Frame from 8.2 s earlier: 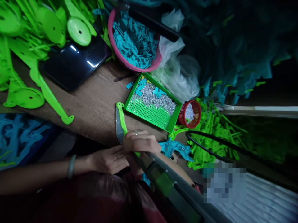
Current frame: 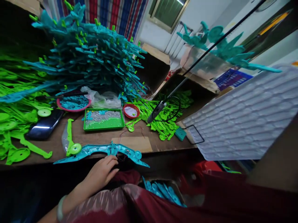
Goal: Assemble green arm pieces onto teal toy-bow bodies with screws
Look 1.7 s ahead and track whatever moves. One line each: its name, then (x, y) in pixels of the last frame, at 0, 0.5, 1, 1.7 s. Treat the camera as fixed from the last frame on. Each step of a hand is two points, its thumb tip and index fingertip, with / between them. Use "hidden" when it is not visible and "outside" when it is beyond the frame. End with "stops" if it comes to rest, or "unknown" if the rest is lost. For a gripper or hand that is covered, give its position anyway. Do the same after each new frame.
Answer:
left hand: (117, 168)/(119, 166) (98, 179)/(101, 175) (79, 155)/(84, 156) (78, 156)/(81, 155)

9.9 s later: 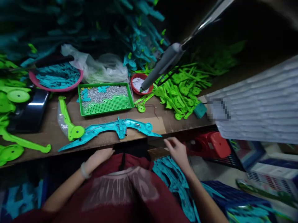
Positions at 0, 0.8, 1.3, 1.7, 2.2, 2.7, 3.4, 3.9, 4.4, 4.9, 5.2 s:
green plastic arm piece: hidden hidden hidden hidden hidden hidden hidden hidden (167, 94) (165, 118) (154, 131)
left hand: (114, 142)/(111, 140) (121, 147)/(122, 138) (124, 137)/(123, 125) (134, 133)/(132, 134) (139, 128)/(135, 125) (136, 125)/(136, 125) (132, 125)/(132, 125) (182, 94)/(180, 98) (173, 95)/(168, 93) (175, 114)/(171, 117) (166, 137)/(158, 141)
right hand: (163, 139)/(165, 141) (177, 111)/(177, 112) (204, 114)/(204, 106) (211, 111)/(216, 107) (140, 123)/(138, 124) (137, 124)/(133, 125) (137, 125)/(134, 123) (182, 120)/(179, 120) (181, 113)/(179, 112) (182, 115)/(178, 112) (166, 126)/(164, 128)

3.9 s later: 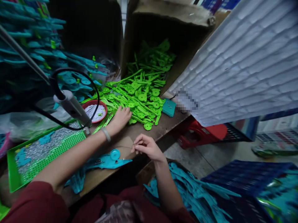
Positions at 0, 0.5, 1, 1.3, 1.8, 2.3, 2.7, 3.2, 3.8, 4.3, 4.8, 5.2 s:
teal toy-bow body with green arm: (80, 172) (80, 172) (80, 172) (80, 172) (80, 172) (80, 172) (80, 172) (80, 172) (75, 178) (71, 180) stops
green plastic arm piece: hidden (115, 118) (111, 153) (94, 182) outside outside outside (76, 165) (65, 165) (24, 198) (36, 171) (44, 182)
left hand: (131, 111)/(132, 114) (120, 117)/(117, 116) (118, 146)/(122, 145) (104, 189)/(104, 192) outside outside outside (74, 174)/(80, 172) (58, 179)/(66, 160) (27, 209)/(36, 215) (35, 183)/(42, 170) (43, 193)/(51, 188)
right hand: (133, 145)/(134, 143) (136, 132)/(137, 130) (124, 145)/(123, 140) (105, 170)/(105, 172) (81, 201)/(82, 206) (77, 213)/(80, 214) (83, 206)/(85, 206) (96, 163)/(100, 163) (63, 201)/(57, 178) (63, 177)/(68, 176) (61, 219)/(56, 218) (75, 163)/(76, 166)

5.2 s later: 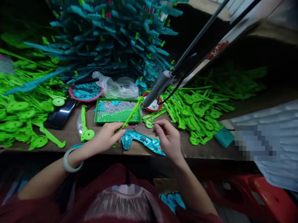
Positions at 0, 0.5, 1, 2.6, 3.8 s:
green plastic arm piece: (126, 124) (128, 118) (132, 137) (136, 145) (135, 150)
left hand: (125, 129)/(126, 130) (127, 126)/(128, 128) (133, 145)/(138, 142) (134, 148)/(138, 152) (138, 154)/(131, 169)
right hand: (155, 123)/(153, 126) (138, 135)/(136, 124) (141, 132)/(141, 131) (143, 146)/(138, 144) (143, 147)/(138, 145)

